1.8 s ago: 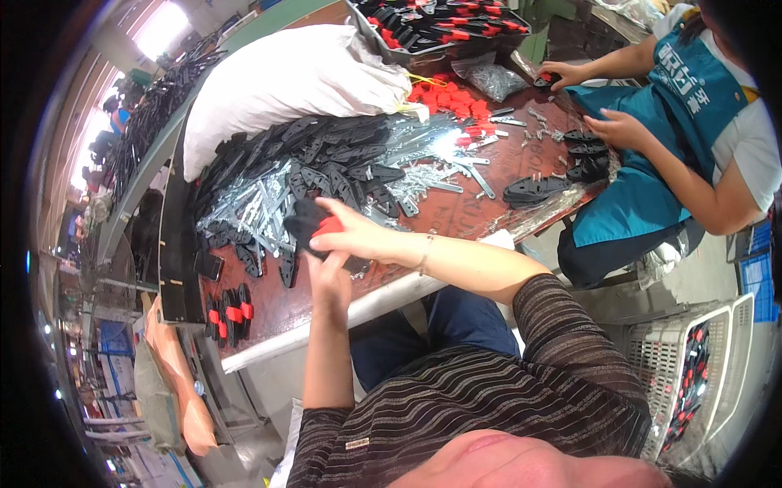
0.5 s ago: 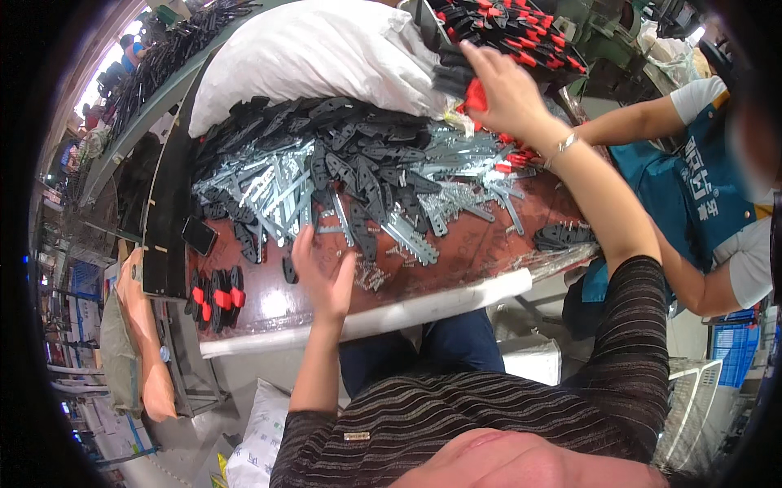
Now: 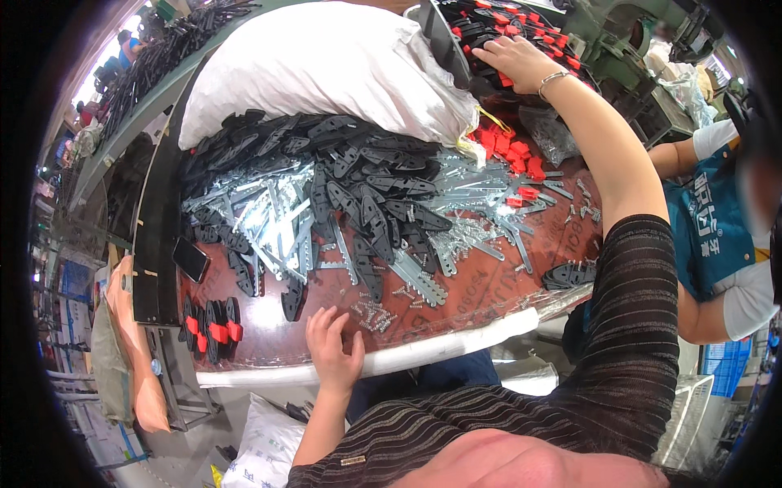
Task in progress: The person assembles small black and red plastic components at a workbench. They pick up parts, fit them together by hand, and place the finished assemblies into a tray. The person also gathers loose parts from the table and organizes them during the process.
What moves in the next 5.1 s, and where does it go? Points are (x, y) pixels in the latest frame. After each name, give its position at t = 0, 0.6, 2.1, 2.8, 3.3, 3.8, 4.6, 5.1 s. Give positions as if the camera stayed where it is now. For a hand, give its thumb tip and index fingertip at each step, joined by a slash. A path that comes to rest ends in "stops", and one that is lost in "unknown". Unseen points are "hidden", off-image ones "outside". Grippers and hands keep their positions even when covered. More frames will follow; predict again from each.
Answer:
second stack of black and red assemblies: (214, 331) (214, 331) (206, 339) (221, 324) (231, 319) (238, 324) (230, 309) (231, 316)
left hand: (355, 336)/(345, 317) (356, 332)/(350, 318) (191, 349)/(180, 341) (213, 314)/(190, 303) (214, 312)/(203, 298) (228, 315)/(197, 294) (243, 339)/(223, 304) (237, 346)/(215, 324)
right hand: (516, 76)/(476, 45) (525, 92)/(486, 40) (256, 328)/(209, 329) (249, 323)/(221, 317) (263, 328)/(239, 323) (281, 330)/(258, 320) (229, 286)/(204, 277) (235, 302)/(210, 287)

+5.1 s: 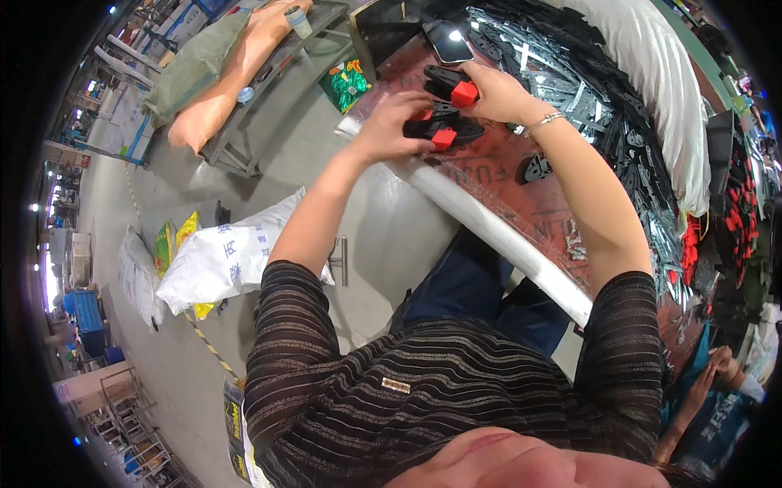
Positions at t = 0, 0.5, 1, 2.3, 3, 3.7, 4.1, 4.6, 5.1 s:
second stack of black and red assemblies: (447, 115) (423, 121) (411, 115) (444, 139) (464, 155) (474, 164) (478, 166) (472, 166) (463, 160)
left hand: (422, 140)/(424, 104) (398, 114)/(408, 99) (383, 106)/(387, 91) (453, 160)/(444, 122) (448, 178)/(466, 125) (445, 182)/(463, 129) (456, 188)/(466, 129) (456, 188)/(472, 135) (432, 171)/(437, 113)
right hand: (466, 111)/(459, 77) (444, 144)/(432, 110) (443, 143)/(428, 118) (459, 144)/(448, 121) (473, 184)/(472, 118) (494, 173)/(502, 122) (500, 179)/(506, 133) (482, 196)/(495, 139) (485, 190)/(492, 144)

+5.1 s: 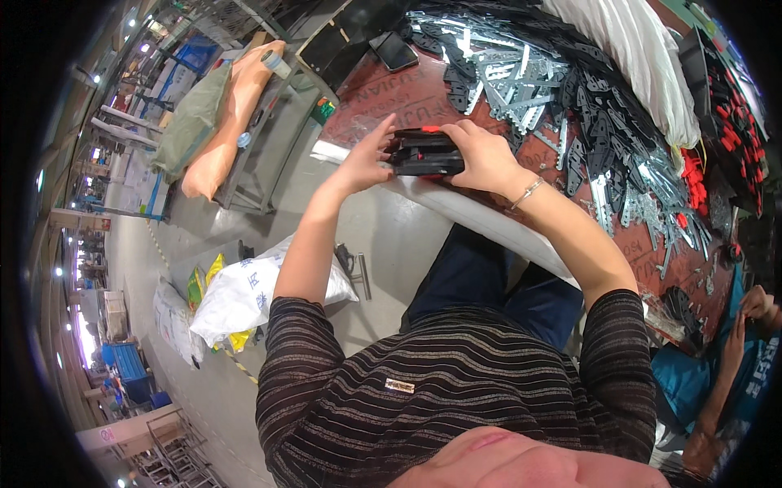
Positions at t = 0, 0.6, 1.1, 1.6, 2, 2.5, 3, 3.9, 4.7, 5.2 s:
second stack of black and red assemblies: (426, 152) (439, 164) (461, 168) (469, 164) (475, 165) (468, 163) (575, 126) (713, 56) (702, 39) hidden
left hand: (401, 170)/(394, 117) (410, 162)/(405, 146) (418, 164)/(440, 134) (460, 148)/(455, 132) (466, 147)/(461, 134) (463, 149)/(460, 131) (467, 122)/(460, 96) (454, 162)/(459, 128) (452, 171)/(456, 136) (451, 172)/(454, 137)
right hand: (453, 176)/(448, 130) (473, 192)/(465, 142) (492, 201)/(485, 151) (489, 191)/(488, 134) (480, 192)/(494, 130) (473, 191)/(488, 140) (574, 161)/(603, 112) unknown

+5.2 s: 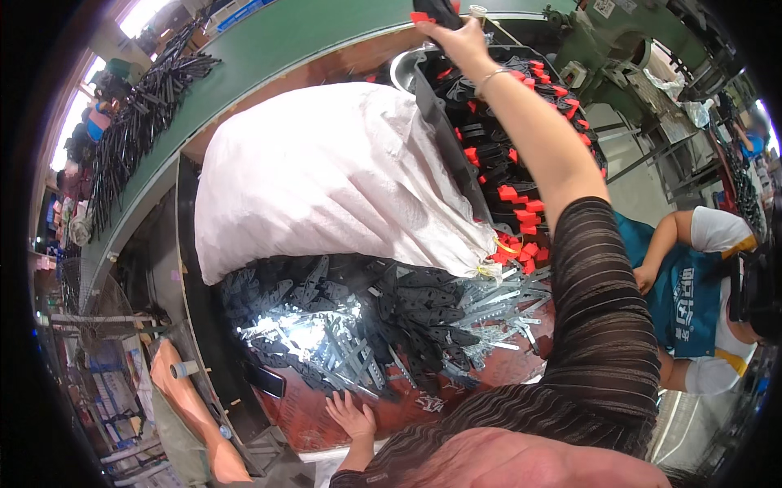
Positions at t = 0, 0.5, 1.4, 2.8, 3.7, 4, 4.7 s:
second stack of black and red assemblies: (437, 12) (420, 202) (437, 333) (474, 97) (443, 72) stops
left hand: (365, 406)/(346, 392) (361, 401)/(328, 389) (462, 365)/(408, 311) (465, 118)/(464, 68) (444, 95)/(428, 52) (406, 186)/(383, 144) (379, 405)/(360, 387)
right hand: (424, 26)/(441, 29) (443, 203)/(403, 198) (449, 370)/(432, 329) (486, 104)/(450, 59) (451, 83)/(425, 37) (490, 82)/(496, 60) (490, 83)/(479, 64)

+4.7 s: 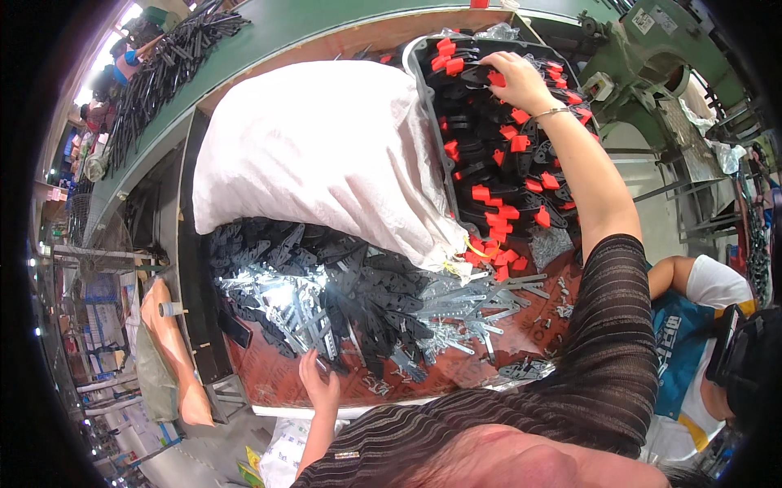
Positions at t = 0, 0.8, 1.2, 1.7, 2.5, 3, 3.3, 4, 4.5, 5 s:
black plastic plate: hidden hidden hidden hidden hidden hidden (351, 333) (391, 399) (397, 395) (388, 385)
small metal spring: hidden hidden hidden hidden (403, 367) (421, 361) (422, 362) (405, 383) (404, 380) (397, 371)
left hand: (329, 374)/(314, 352) (318, 405)/(303, 395) (327, 398)/(309, 385) (330, 396)/(317, 383) (380, 384)/(374, 376) (378, 335)/(354, 323) (386, 328)/(358, 312) (395, 387)/(396, 378) (402, 386)/(404, 379) (389, 373)/(392, 367)
right hand: (498, 80)/(489, 58) (518, 51)/(507, 42) (502, 60)/(494, 46) (397, 324)/(390, 320) (408, 369)/(408, 365) (424, 363)/(424, 357) (421, 364)/(424, 361) (410, 384)/(411, 380) (406, 384)/(409, 382) (489, 254)/(491, 241)

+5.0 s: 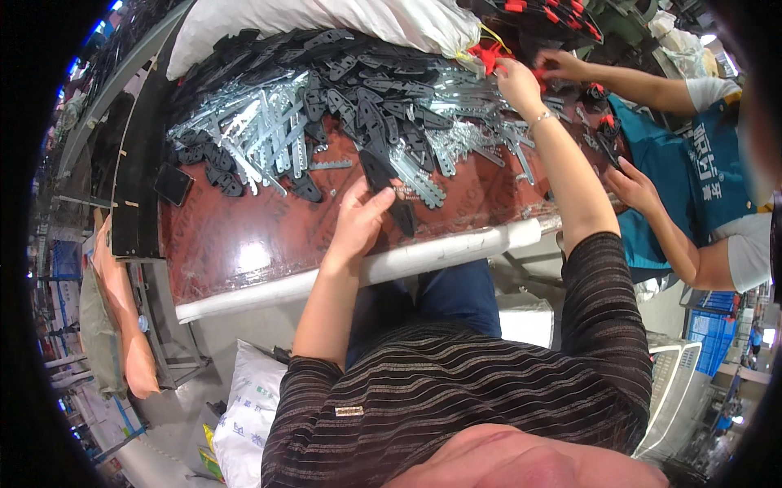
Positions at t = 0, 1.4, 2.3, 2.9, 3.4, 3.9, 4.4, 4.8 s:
black plastic plate: (387, 192) (376, 182) (370, 216) (386, 249) (238, 250) (235, 256) stops
red plastic button: hidden (505, 60) (392, 204) (391, 251) (247, 247) (240, 253) stops
black plastic plate: hidden hidden hidden hidden hidden (366, 124) (365, 131) (388, 179)
small metal spring: (398, 185) (384, 169) (381, 199) hidden hidden hidden hidden hidden
small metal spring: hidden hidden hidden hidden hidden (387, 189) (418, 169) (401, 172)
left hand: (385, 191)/(390, 181) (378, 178)/(384, 165) (386, 209)/(383, 194) (405, 241)/(375, 193) (248, 240)/(224, 223) (334, 173)/(320, 151) (357, 138)/(365, 124) (380, 184)/(377, 162)
right hand: (497, 68)/(495, 62) (492, 62)/(506, 60) (395, 200)/(395, 191) (377, 187)/(373, 209) (395, 196)/(399, 191) (407, 194)/(402, 186) (422, 172)/(422, 164) (407, 172)/(410, 169)

